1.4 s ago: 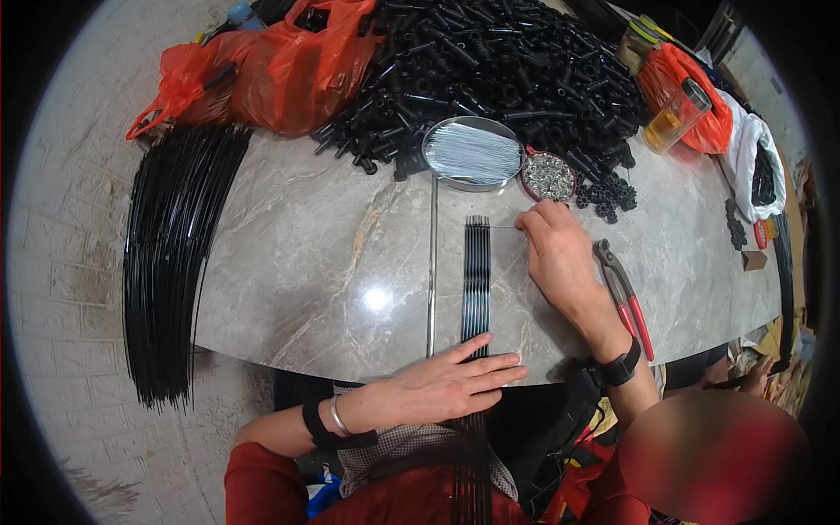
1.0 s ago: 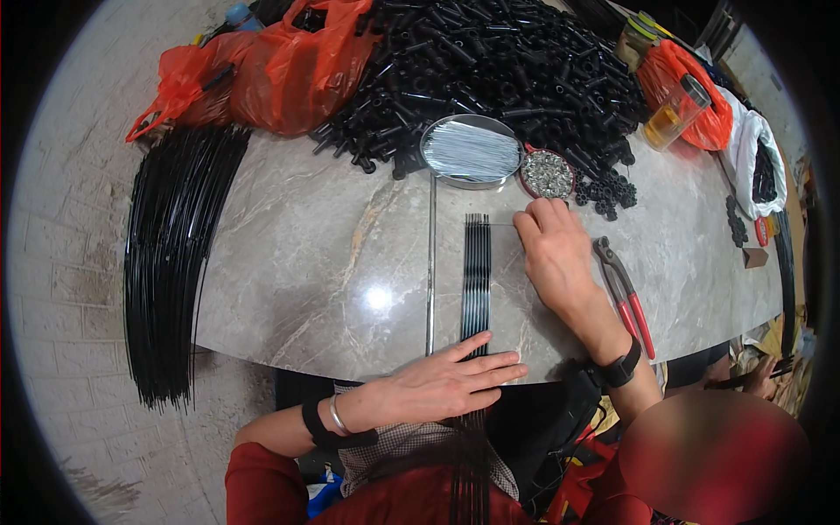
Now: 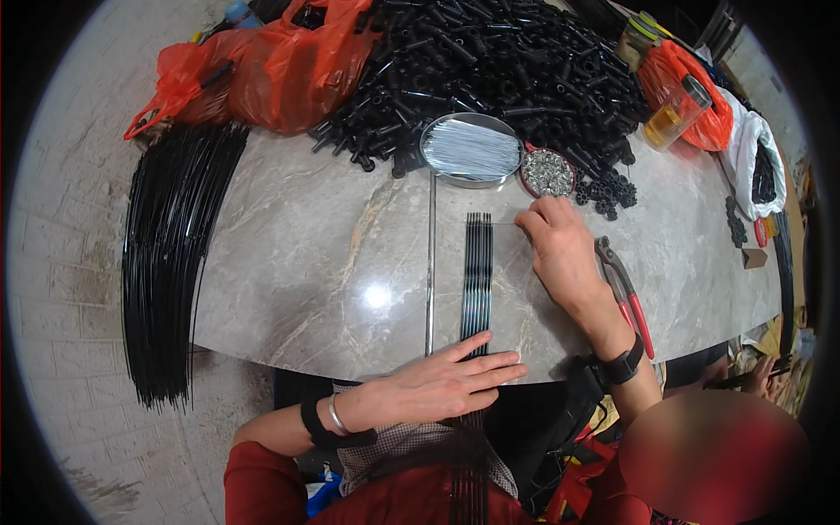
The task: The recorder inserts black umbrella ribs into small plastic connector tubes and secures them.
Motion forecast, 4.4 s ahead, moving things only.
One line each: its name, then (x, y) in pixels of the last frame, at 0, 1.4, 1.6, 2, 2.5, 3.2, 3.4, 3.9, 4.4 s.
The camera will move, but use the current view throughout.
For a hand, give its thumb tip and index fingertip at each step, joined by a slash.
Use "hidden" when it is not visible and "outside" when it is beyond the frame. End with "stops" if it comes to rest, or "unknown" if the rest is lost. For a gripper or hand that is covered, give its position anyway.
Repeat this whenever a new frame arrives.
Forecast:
left hand: (473, 402)/(479, 396) (471, 401)/(478, 396) (471, 402)/(479, 397) (471, 402)/(480, 397) (475, 400)/(477, 396) (474, 386)/(483, 386) (483, 376)/(489, 369) (489, 371)/(517, 363) (489, 384)/(485, 372)
right hand: (538, 229)/(525, 221) (529, 234)/(518, 222) (527, 231)/(515, 221) (527, 232)/(515, 218) (523, 226)/(511, 216) (689, 461)/(662, 468) outside outside outside

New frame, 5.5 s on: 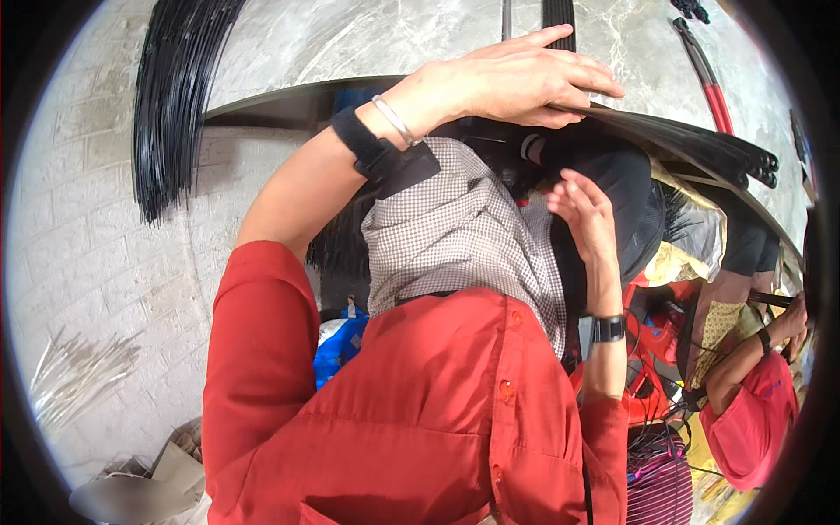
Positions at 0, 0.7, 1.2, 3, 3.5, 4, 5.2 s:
bundle of black umbrella ribs: (562, 89) (564, 91) (562, 97) (558, 78) (528, 68) (546, 94) (553, 101)
left hand: (572, 117)/(590, 112) (560, 123)/(574, 117) (554, 127)/(570, 120) (566, 103)/(587, 100) (535, 115)/(546, 114) (547, 135)/(557, 132) (555, 146)/(557, 140)
right hand: (572, 183)/(562, 173) (486, 178)/(487, 169) (457, 159)/(460, 165) (646, 218)/(645, 207) (528, 220)/(530, 205) (698, 208)/(695, 207) outside

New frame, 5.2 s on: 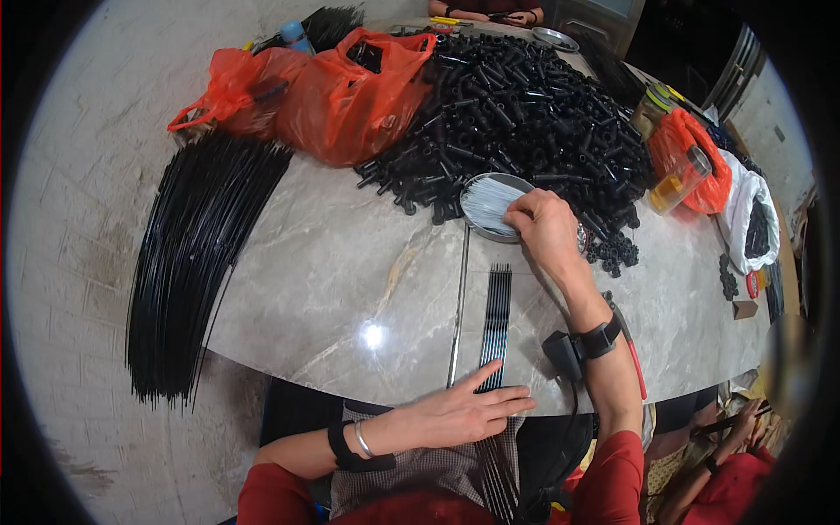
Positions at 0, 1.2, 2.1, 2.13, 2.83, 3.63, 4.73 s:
thin silver wire: hidden (521, 264) (515, 264) (515, 264) (505, 263) (504, 264) hidden
right hand: (514, 216)/(515, 211) (549, 266)/(543, 262) (547, 266)/(540, 261) (546, 266)/(539, 261) (535, 273)/(531, 267) (544, 284)/(531, 265) outside

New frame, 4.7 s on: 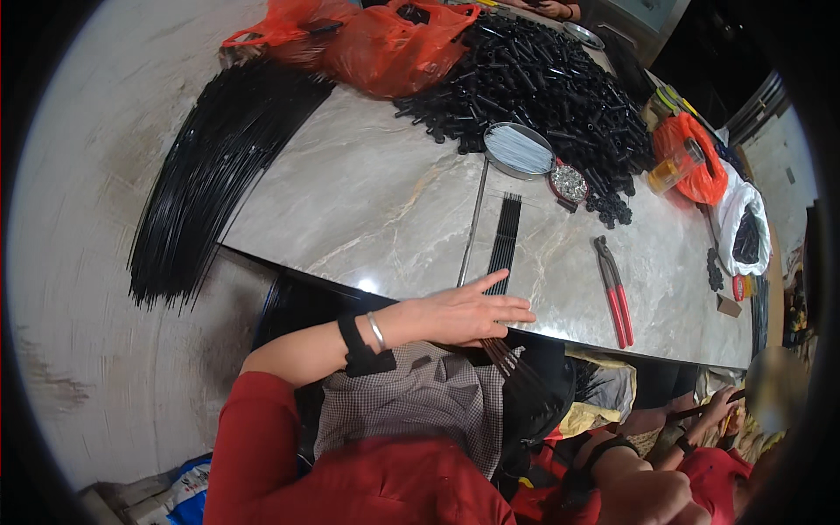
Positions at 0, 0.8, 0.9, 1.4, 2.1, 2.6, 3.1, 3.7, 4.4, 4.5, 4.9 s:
bundle of black umbrella ribs: (492, 308) (493, 298) (494, 297) (497, 294) (506, 301) (534, 309) (540, 313) (507, 308) (516, 319) (518, 327) (514, 326)
left hand: (487, 338)/(489, 334) (490, 337)/(523, 327) (488, 337)/(531, 324) (484, 332)/(527, 324) (489, 347)/(528, 329) (488, 374)/(513, 348) (499, 379)/(515, 367) (486, 405)/(528, 404) (488, 395)/(537, 400) (495, 392)/(545, 396) (531, 371)/(553, 371)
right hand: (660, 460)/(668, 456) (499, 381)/(508, 341) (507, 369)/(505, 347) (519, 379)/(515, 359) (507, 388)/(506, 370) (506, 375)/(502, 356) (500, 396)/(507, 375) (508, 159)/(508, 152) (520, 147)/(522, 147) (540, 148)/(538, 147) (608, 364)/(612, 358)

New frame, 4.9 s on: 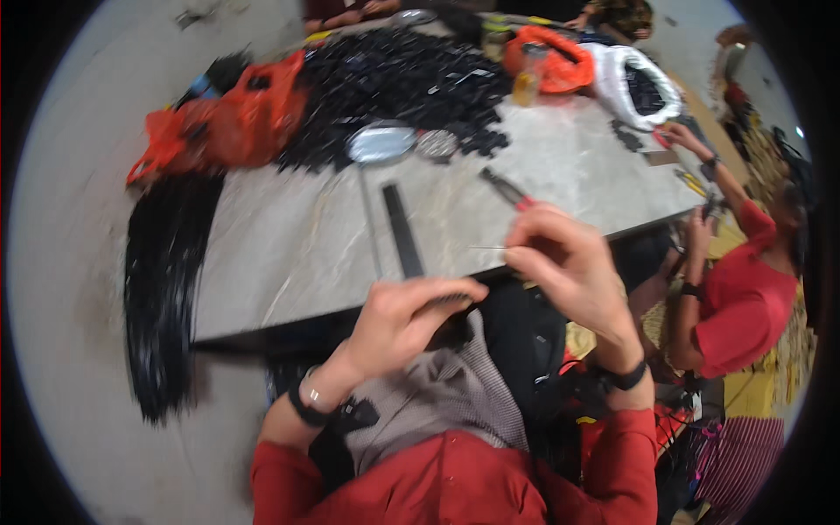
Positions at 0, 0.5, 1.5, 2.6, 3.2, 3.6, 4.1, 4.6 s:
thin silver wire: (490, 248) (489, 288) (482, 285) (459, 291) (453, 289) (453, 286) (442, 294) (473, 285)
left hand: (454, 301)/(472, 290) (456, 289)/(476, 280) (452, 288)/(472, 278) (455, 296)/(472, 277) (452, 300)/(468, 271) (451, 300)/(468, 268) (454, 305)/(468, 272) (468, 300)/(485, 281)
right hand: (513, 256)/(514, 248) (529, 291)/(516, 278) (526, 286)/(511, 273) (514, 292)/(497, 283) (492, 283)/(485, 277) (493, 282)/(487, 277) (490, 284)/(468, 279) (688, 368)/(711, 369)

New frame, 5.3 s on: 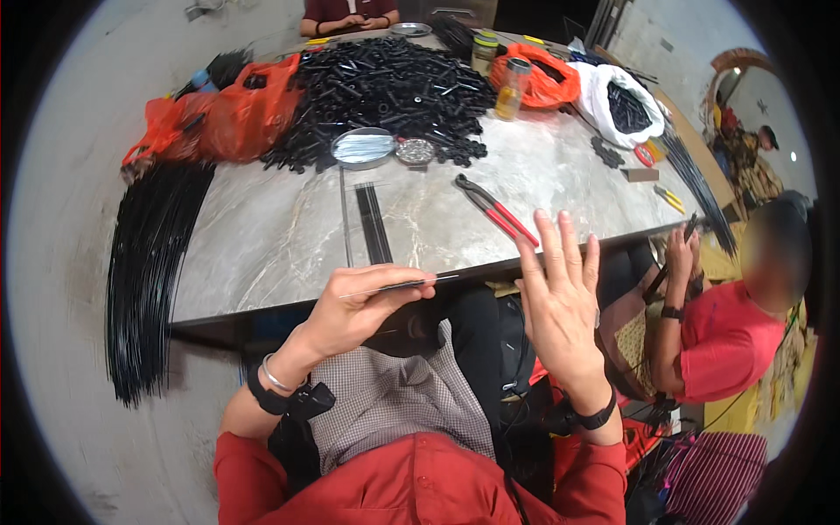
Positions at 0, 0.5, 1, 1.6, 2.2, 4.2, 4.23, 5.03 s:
bundle of black umbrella ribs: (382, 262) (384, 268) (386, 281) (392, 270) (390, 274) (387, 294) (389, 295) (417, 347)
thin silver wire: (398, 286) (388, 293) (365, 303) (370, 299) (384, 303) (445, 370) (446, 370) (485, 471)
left hand: (415, 299)/(432, 283) (405, 298)/(422, 290) (392, 303)/(406, 294) (398, 306)/(406, 295) (402, 305)/(416, 296) (422, 376)/(457, 354) (423, 378)/(457, 355) (471, 458)/(500, 438)
right hand: (536, 283)/(529, 241) (494, 309)/(489, 276) (407, 320)/(403, 294) (370, 309)/(362, 295) (401, 307)/(397, 293) (392, 315)/(376, 288) (390, 315)/(374, 287) (403, 336)/(388, 320)

